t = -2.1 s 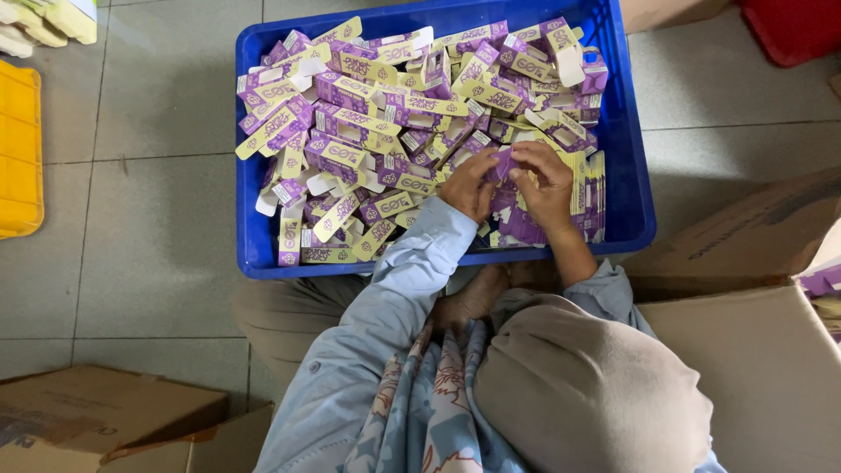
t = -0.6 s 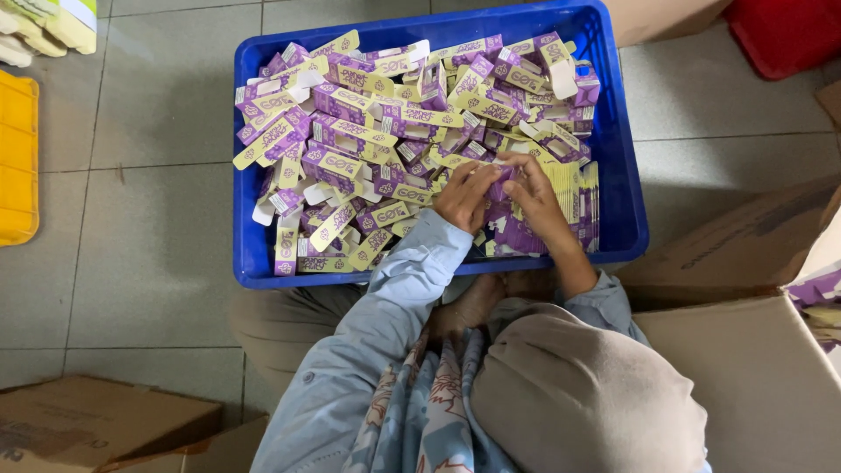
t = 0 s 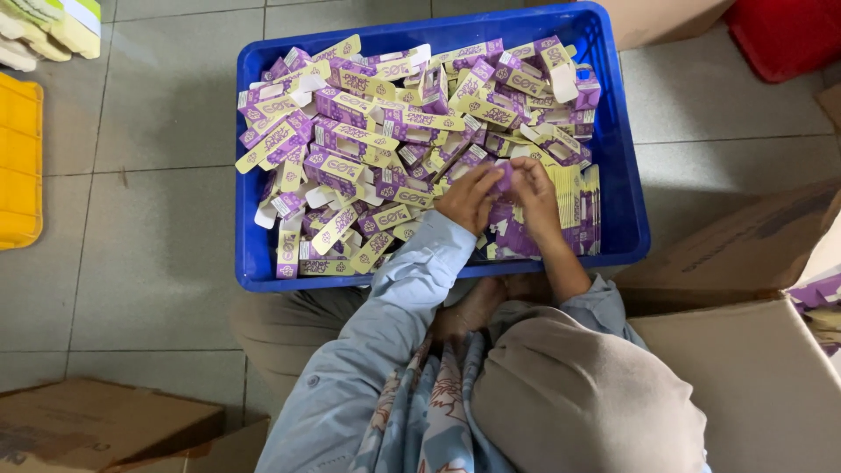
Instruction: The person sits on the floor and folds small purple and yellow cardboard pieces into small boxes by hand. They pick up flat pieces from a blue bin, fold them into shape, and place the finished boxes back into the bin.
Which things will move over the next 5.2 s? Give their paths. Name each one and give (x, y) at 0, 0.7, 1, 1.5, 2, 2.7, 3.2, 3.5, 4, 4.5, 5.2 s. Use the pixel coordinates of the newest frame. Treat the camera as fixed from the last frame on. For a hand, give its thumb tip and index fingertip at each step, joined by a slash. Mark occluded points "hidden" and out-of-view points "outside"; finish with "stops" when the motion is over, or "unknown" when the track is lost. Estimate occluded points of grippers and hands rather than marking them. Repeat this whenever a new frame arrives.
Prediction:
small purple and yellow carton: (502, 180) (479, 201) (488, 207) (485, 213) (486, 206) (414, 180) (403, 172) stops
small purple and yellow carton: hidden hidden hidden hidden hidden (510, 179) (508, 161) (527, 159) (485, 165) (487, 169) (483, 172)
left hand: (490, 192)/(499, 169) (469, 173)/(476, 184) (478, 179)/(475, 189) (482, 184)/(478, 189) (481, 182)/(470, 182) (420, 176)/(400, 148) (488, 180)/(478, 153) (502, 179)/(484, 153) (506, 203)/(490, 192) (497, 200)/(480, 203) (507, 192)/(490, 169)
right hand: (512, 173)/(509, 160) (505, 197)/(499, 180) (501, 217)/(499, 209) (494, 212)/(504, 212) (497, 215)/(504, 210) (530, 178)/(543, 164) (525, 163)/(529, 175) (541, 158)/(543, 158) (487, 187)/(487, 176) (509, 183)/(520, 132) (483, 201)/(484, 169)

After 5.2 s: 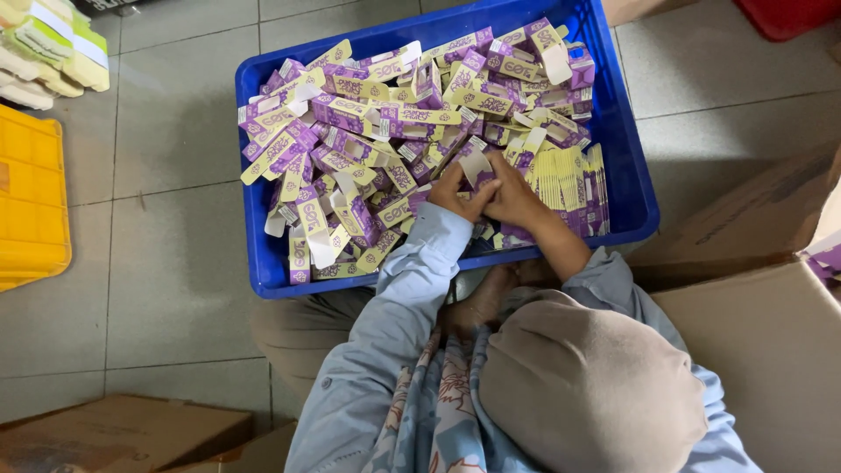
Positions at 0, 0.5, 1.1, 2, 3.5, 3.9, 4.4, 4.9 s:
small purple and yellow carton: (474, 166) (475, 167) (482, 177) (484, 184) (479, 185) (478, 188) stops
left hand: (499, 184)/(481, 162) (490, 185)/(454, 152) (493, 185)/(472, 166) (490, 192)/(481, 179) (492, 197)/(477, 180) (495, 199)/(487, 196) (484, 203)/(477, 196) (483, 200)/(481, 196)
right hand: (477, 195)/(476, 163) (481, 184)/(489, 147) (485, 180)/(490, 172) (479, 194)/(486, 161) (490, 185)/(485, 187) (490, 191)/(497, 197) (483, 200)/(480, 194) (479, 205)/(478, 185)

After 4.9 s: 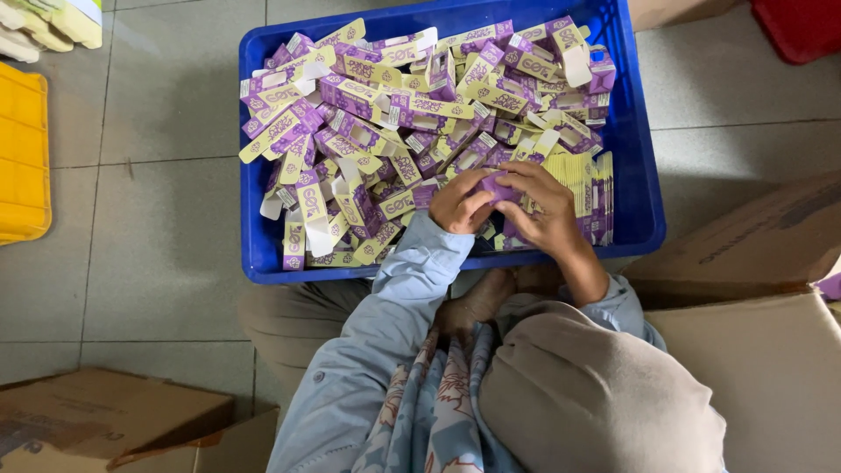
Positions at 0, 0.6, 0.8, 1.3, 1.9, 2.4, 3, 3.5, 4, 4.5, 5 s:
small purple and yellow carton: (497, 188) (497, 191) (499, 196) (484, 177) (469, 179) (486, 182) (487, 204) (485, 203) (474, 184) (436, 161) (436, 161)
small purple and yellow carton: hidden hidden hidden hidden hidden hidden hidden hidden (536, 145) (524, 149) (505, 169)
left hand: (498, 195)/(497, 192) (498, 198)/(504, 195) (500, 199)/(505, 187) (505, 182)/(494, 171) (441, 155)/(467, 159) (461, 157)/(485, 163) (471, 166)/(477, 182) (473, 168)/(472, 184) (448, 153)/(456, 155) (488, 171)/(475, 138) (523, 189)/(513, 175)
right hand: (495, 200)/(496, 180) (512, 195)/(508, 196) (515, 200)/(513, 197) (512, 178)/(530, 155) (465, 213)/(476, 161) (475, 196)/(485, 164) (473, 196)/(480, 188) (491, 177)/(496, 174) (490, 187)/(489, 172) (541, 147)/(548, 146) (499, 183)/(493, 151)

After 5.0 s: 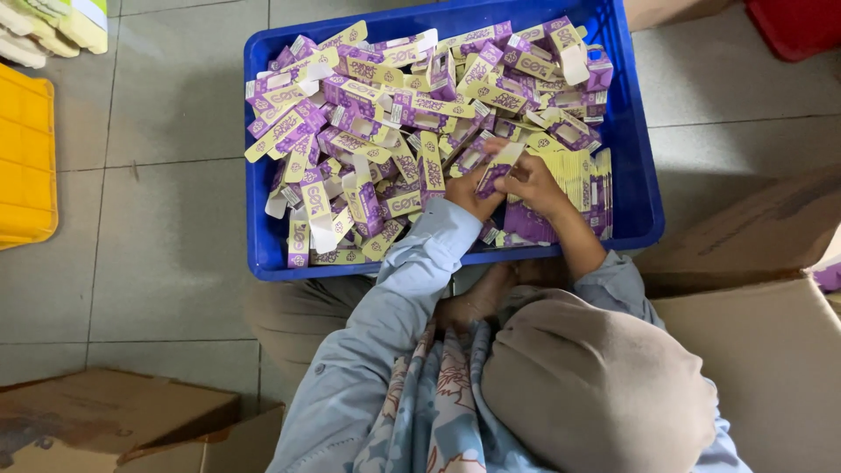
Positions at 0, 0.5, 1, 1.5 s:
small purple and yellow carton: (497, 168) (498, 149) (482, 175) (472, 156)
left hand: (515, 189)/(505, 175) (500, 176)/(482, 167) (505, 197)/(481, 171) (482, 173)/(459, 141)
right hand: (491, 182)/(485, 151) (513, 137)/(524, 138) (490, 182)/(486, 158) (488, 184)/(495, 135)

